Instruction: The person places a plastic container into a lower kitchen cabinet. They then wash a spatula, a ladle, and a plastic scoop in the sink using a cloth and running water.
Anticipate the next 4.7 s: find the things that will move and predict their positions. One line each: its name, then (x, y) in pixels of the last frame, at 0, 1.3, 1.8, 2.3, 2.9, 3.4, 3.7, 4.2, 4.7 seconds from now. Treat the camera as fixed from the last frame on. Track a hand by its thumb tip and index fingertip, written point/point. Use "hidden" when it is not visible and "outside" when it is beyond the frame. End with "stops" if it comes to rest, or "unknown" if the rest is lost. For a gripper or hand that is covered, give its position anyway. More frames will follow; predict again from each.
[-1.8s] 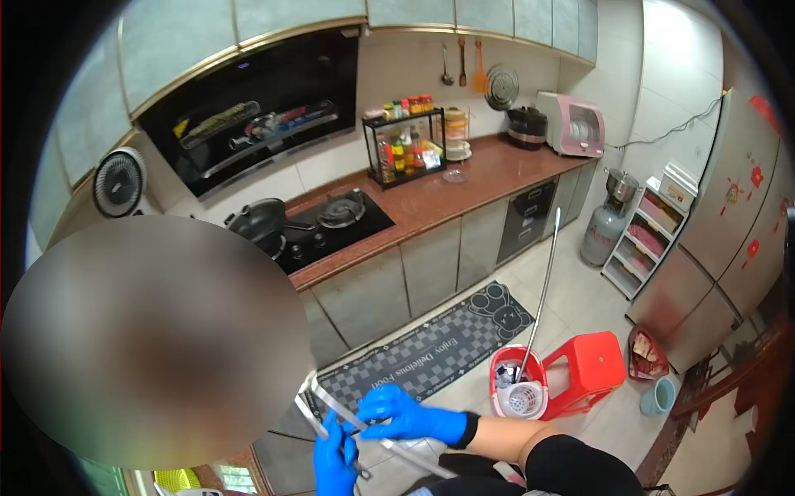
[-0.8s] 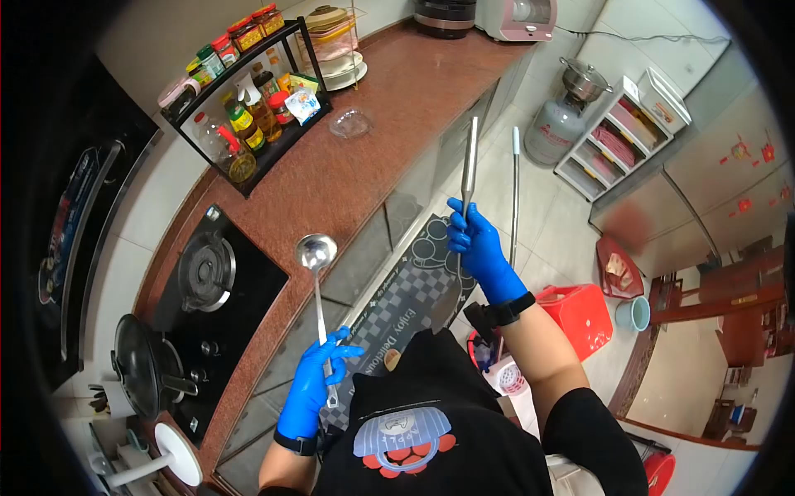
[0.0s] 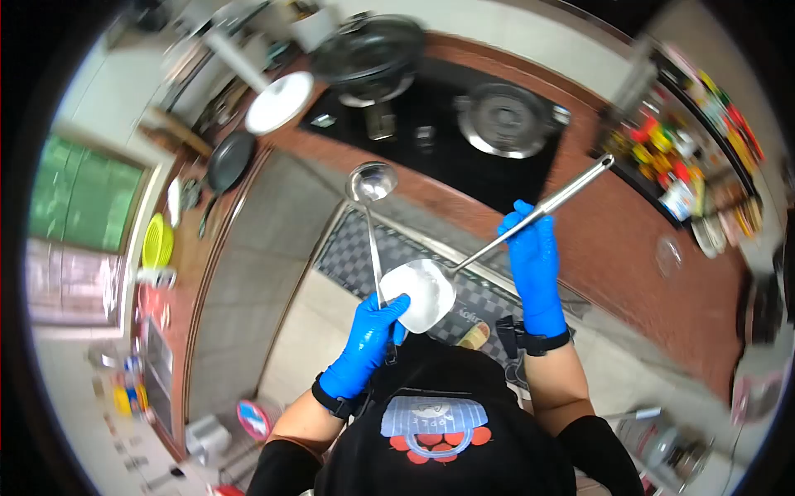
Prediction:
steel ladle: (373, 248) (147, 408) (150, 396) (145, 369) (134, 359) (134, 356) (137, 357) stops
steel spatula: (497, 243) (163, 360) (162, 359) (153, 354) stops
pink cloth: hidden (167, 315) (167, 315) (164, 324) (147, 343) (146, 349) (143, 330) (137, 356) (139, 367)
left hand: (405, 300)/(409, 298) (157, 411)/(164, 405) (157, 401)/(161, 395) (152, 378)/(156, 374) (139, 366)/(143, 361) (141, 364)/(144, 359) (143, 370)/(149, 366) stops
right hand: (546, 218)/(516, 206) (163, 329)/(168, 325) (166, 360)/(169, 357) (157, 331)/(155, 329) (142, 340)/(138, 339) (141, 346)/(140, 345) (133, 327)/(134, 327) (129, 352)/(130, 352) (129, 361)/(134, 364)

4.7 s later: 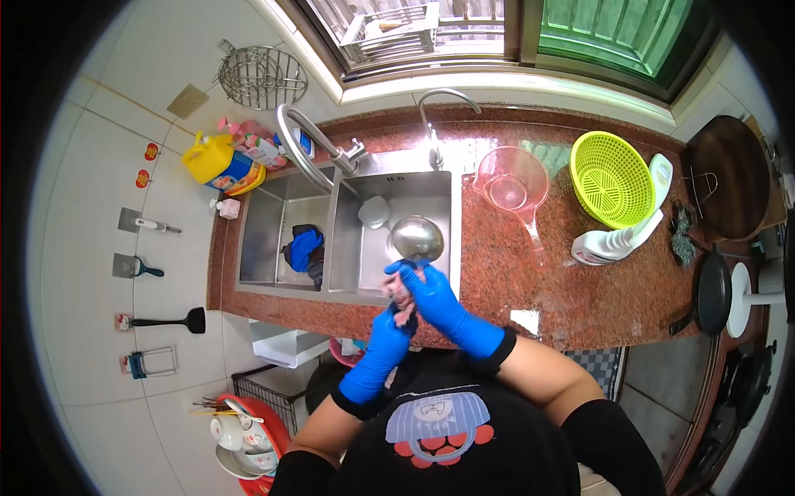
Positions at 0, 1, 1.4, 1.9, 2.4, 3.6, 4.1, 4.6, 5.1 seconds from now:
steel ladle: (410, 275) (387, 269) (424, 286) (353, 312) (381, 228) (382, 249) stops
steel spatula: (390, 231) (390, 231) (390, 231) (390, 231) (390, 231) (415, 231) (376, 192) (401, 225) (397, 266)
pink cloth: (400, 293) (518, 244) (431, 262) (514, 188) (529, 313) (532, 343) (430, 229) (402, 230) (437, 207)
left hand: (411, 316)/(413, 307) (360, 318)/(380, 316) (392, 332)/(417, 336) (341, 326)/(347, 326) (373, 244)/(370, 234) (427, 262)/(434, 260) (371, 192)/(372, 178) (398, 253)/(396, 240) (396, 279)/(393, 279)
right hand: (401, 271)/(392, 273) (515, 229)/(505, 225) (415, 256)/(404, 262) (525, 165)/(507, 176) (538, 282)/(526, 298) (545, 321)/(532, 335) (432, 229)/(428, 211) (404, 211)/(401, 202) (441, 177)/(447, 169)

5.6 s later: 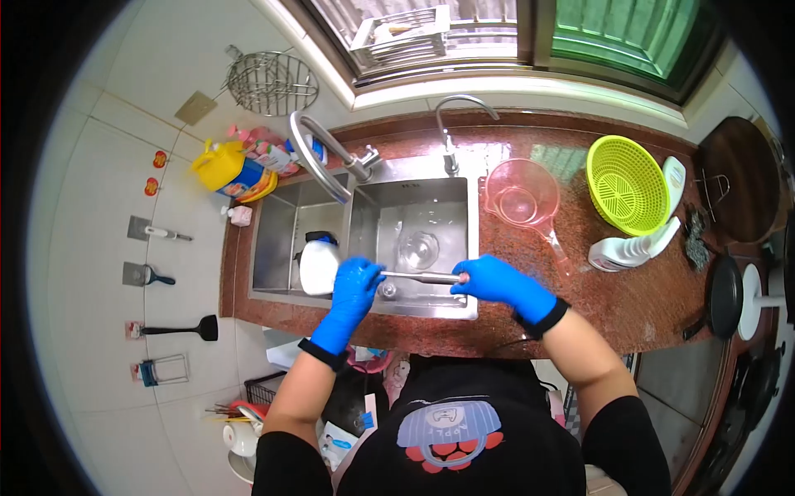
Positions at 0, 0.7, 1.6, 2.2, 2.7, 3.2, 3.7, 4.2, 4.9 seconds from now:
steel spatula: (383, 274) (425, 268) (443, 297) (466, 344) (470, 345) (471, 342) (467, 334) (467, 341) (458, 336)
pink cloth: (463, 278) (420, 288) (487, 223) (505, 291) (551, 285) (494, 289) (532, 295) (516, 281) (532, 307)
left hand: (381, 273)/(375, 265) (431, 317)/(428, 318) (425, 334)/(441, 344) (449, 356)/(458, 372) (449, 359)/(458, 374) (450, 358)/(458, 372) (433, 360)/(431, 345) (439, 365)/(442, 349) (428, 366)/(430, 350)
right hand: (453, 288)/(458, 276) (413, 279)/(412, 269) (493, 240)/(497, 229) (509, 301)/(504, 299) (541, 294)/(540, 287) (508, 284)/(505, 278) (530, 299)/(530, 290) (509, 295)/(511, 290) (526, 317)/(527, 312)

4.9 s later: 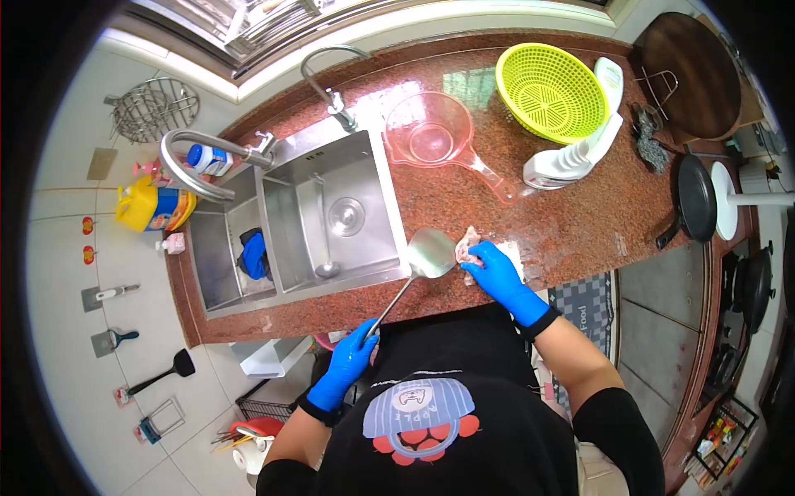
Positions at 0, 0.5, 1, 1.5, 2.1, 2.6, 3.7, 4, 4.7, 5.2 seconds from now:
steel spatula: (395, 301) (360, 241) (333, 233) (312, 273) (279, 293) (324, 285) (334, 241) stops
pink cloth: (468, 249) (349, 220) (327, 250) (343, 285) (443, 249) (403, 201) (472, 225) (403, 215) (375, 163) (379, 177)
translucent pink plastic scoop: (432, 133) (432, 133) (432, 133) (432, 133) (432, 133) (432, 133) (352, 193) (406, 205) (388, 156) (385, 168)
white spray bottle: (569, 161) (569, 161) (569, 161) (569, 161) (569, 161) (569, 161) (569, 161) (569, 161) (480, 206) (494, 186)
left hand: (376, 340)/(373, 322) (370, 315)/(364, 304) (370, 319)/(361, 317) (260, 249)/(278, 251) (242, 265)/(260, 266) (333, 278)/(333, 279) (406, 237)/(416, 240) (424, 266)/(434, 269) (400, 223)/(404, 229) (402, 235)/(415, 238)
right hand: (463, 263)/(464, 256) (354, 191)/(347, 201) (319, 226)/(320, 241) (328, 291)/(340, 289) (435, 244)/(430, 231) (390, 210)/(401, 205) (438, 232)/(451, 212) (505, 225)/(547, 187) (460, 223)/(428, 203) (478, 184)/(465, 160)

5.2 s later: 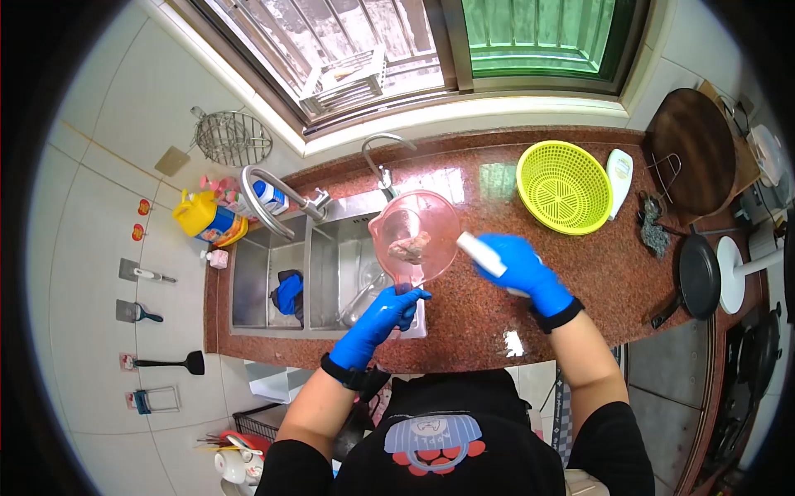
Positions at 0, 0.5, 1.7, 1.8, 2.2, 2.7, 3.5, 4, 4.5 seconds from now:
pink cloth: (409, 247) (433, 293) (399, 307) (411, 310) (396, 301) (421, 258) (416, 293) (394, 306) (394, 278)
translucent pink plastic scoop: (415, 241) (437, 283) (413, 283) (391, 278) (423, 290) (412, 286) (409, 282) (405, 283) (407, 303)
white spray bottle: (497, 265) (537, 239) stops
left hand: (419, 293)/(429, 298) (436, 333)/(448, 339) (414, 336)/(414, 335) (407, 334)/(408, 334) (426, 348)/(421, 351) (425, 346)/(431, 347) (409, 332)/(416, 321) (406, 335)/(409, 313) (394, 350)/(403, 339)
right hand: (482, 261)/(475, 242) (506, 285)/(511, 277) (405, 327)/(399, 310) (426, 321)/(416, 303) (398, 297)/(396, 289) (412, 268)/(413, 259) (404, 306)/(404, 292) (390, 315)/(379, 298) (394, 283)/(386, 272)

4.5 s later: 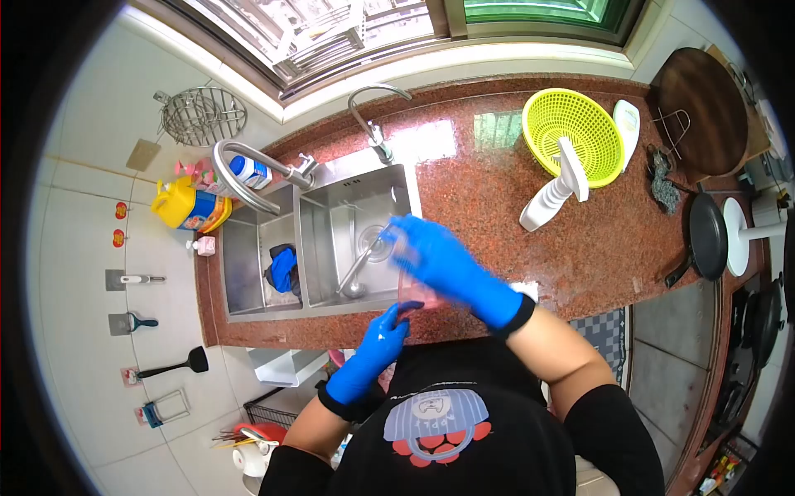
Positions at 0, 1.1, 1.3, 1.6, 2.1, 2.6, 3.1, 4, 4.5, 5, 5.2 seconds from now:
pink cloth: (400, 247) (400, 283) (435, 221) (415, 251) (386, 286) (395, 246) (426, 223) (454, 273) (524, 251) (550, 297) (504, 282)
translucent pink plastic scoop: (416, 273) (379, 250) (399, 267) (384, 268) (385, 258) (404, 271) (364, 252) (389, 235) (438, 266) stops
left hand: (405, 325)/(414, 312) (357, 293)/(399, 287) (374, 302)/(413, 299) (376, 304)/(412, 307) (375, 299)/(407, 302) (396, 317)/(399, 309) (369, 301)/(394, 286) (389, 296)/(358, 255) (439, 310)/(445, 303) (450, 304)/(456, 292) (453, 304)/(460, 292)
right hand: (402, 253)/(390, 241) (396, 289)/(380, 261) (401, 254)/(390, 219) (398, 271)/(380, 247) (385, 298)/(366, 275) (388, 285)/(372, 261) (397, 233)/(389, 214) (442, 286)/(427, 292) (510, 255)/(506, 239) (548, 290)/(541, 276) (509, 281)/(504, 264)

